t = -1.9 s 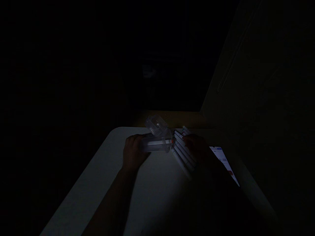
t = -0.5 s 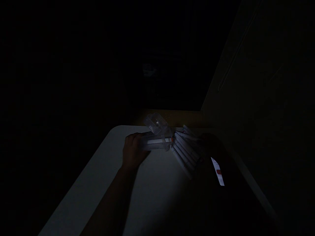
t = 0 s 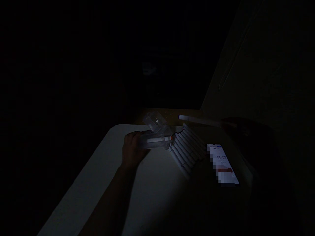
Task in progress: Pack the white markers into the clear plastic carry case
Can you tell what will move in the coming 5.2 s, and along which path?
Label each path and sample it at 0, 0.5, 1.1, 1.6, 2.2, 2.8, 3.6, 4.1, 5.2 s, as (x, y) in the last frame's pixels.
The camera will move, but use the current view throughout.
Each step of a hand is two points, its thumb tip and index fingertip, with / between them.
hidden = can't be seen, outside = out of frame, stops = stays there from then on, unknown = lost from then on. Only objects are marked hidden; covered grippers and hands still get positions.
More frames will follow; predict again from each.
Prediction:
clear plastic carry case: (155, 139) (155, 139) (156, 138) (156, 138) (160, 137) (162, 136) (156, 139) stops
white marker with dark end: (197, 133) (201, 129) (191, 135) (184, 137) (174, 138) (170, 138) (159, 141) stops
left hand: (148, 145)/(144, 134) (149, 144)/(145, 134) (150, 144)/(145, 133) (150, 143)/(146, 132) (153, 143)/(148, 131) (154, 142)/(151, 130) (148, 145)/(145, 133) stops

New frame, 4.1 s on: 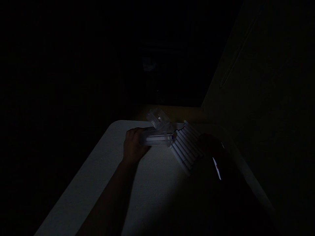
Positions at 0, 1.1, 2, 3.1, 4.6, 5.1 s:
white marker with pink end: (194, 138) (194, 138) (195, 139) (193, 132) (168, 144) (165, 144)
right hand: (196, 140)/(199, 134) (195, 139)/(199, 134) (200, 136)/(203, 132) (206, 124)/(205, 121) (181, 142)/(176, 140) (178, 142)/(174, 140)

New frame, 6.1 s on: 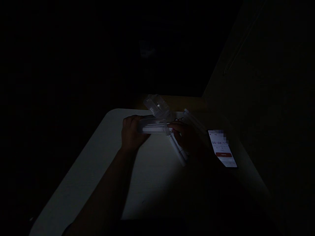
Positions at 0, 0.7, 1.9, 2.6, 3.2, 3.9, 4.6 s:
white marker with red end: hidden hidden (187, 130) (193, 124) (187, 123) (179, 129) (170, 130)
right hand: (174, 130)/(164, 127) (179, 131)/(168, 122) (187, 134)/(188, 129) (199, 121)/(197, 120) (197, 121)/(194, 122) (186, 128)/(185, 128) (183, 128)/(181, 127)

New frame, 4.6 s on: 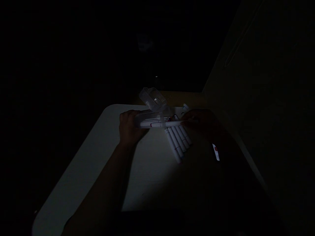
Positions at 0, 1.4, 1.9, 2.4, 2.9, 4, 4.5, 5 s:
white marker with red end: (170, 124) (161, 125) (156, 125) (155, 124) (153, 125) stops
white marker with blue end: (184, 132) (184, 132) (184, 132) (184, 132) (184, 132) (184, 132) (186, 127) (188, 123)
right hand: (183, 122)/(181, 121) (175, 126)/(168, 123) (174, 128)/(164, 123) (171, 125)/(165, 121) (170, 127)/(162, 126) (188, 123)/(189, 122) unknown

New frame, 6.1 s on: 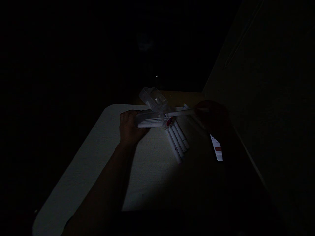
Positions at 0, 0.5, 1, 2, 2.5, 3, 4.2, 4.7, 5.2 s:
white marker with blue end: (186, 113) (176, 116) (167, 116) (163, 119) (162, 119) (160, 118) stops
white marker: (181, 134) (181, 134) (181, 134) (181, 134) (181, 134) hidden (182, 131) (187, 120) (191, 118)
right hand: (197, 111)/(194, 109) (187, 116)/(185, 114) (185, 116)/(178, 114) (181, 120)/(173, 117) (176, 121)/(171, 119) (175, 120)/(171, 117) (179, 131)/(181, 125) (188, 122)/(185, 119) (194, 116)/(192, 114)

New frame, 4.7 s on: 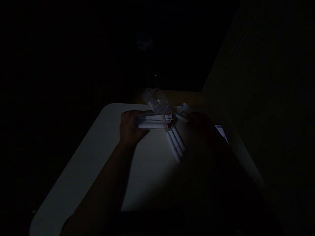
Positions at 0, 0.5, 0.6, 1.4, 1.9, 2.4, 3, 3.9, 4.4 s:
white marker: (186, 120) (189, 118) (190, 116) (190, 108) (183, 111) (173, 116) (165, 118) (160, 119) (157, 119)
right hand: (186, 121)/(184, 118) (192, 116)/(190, 114) (194, 114)/(192, 112) (197, 102)/(200, 94) (190, 107)/(191, 99) (183, 113)/(181, 113) (180, 117)/(177, 118) (177, 121)/(169, 117) (177, 123)/(167, 117)

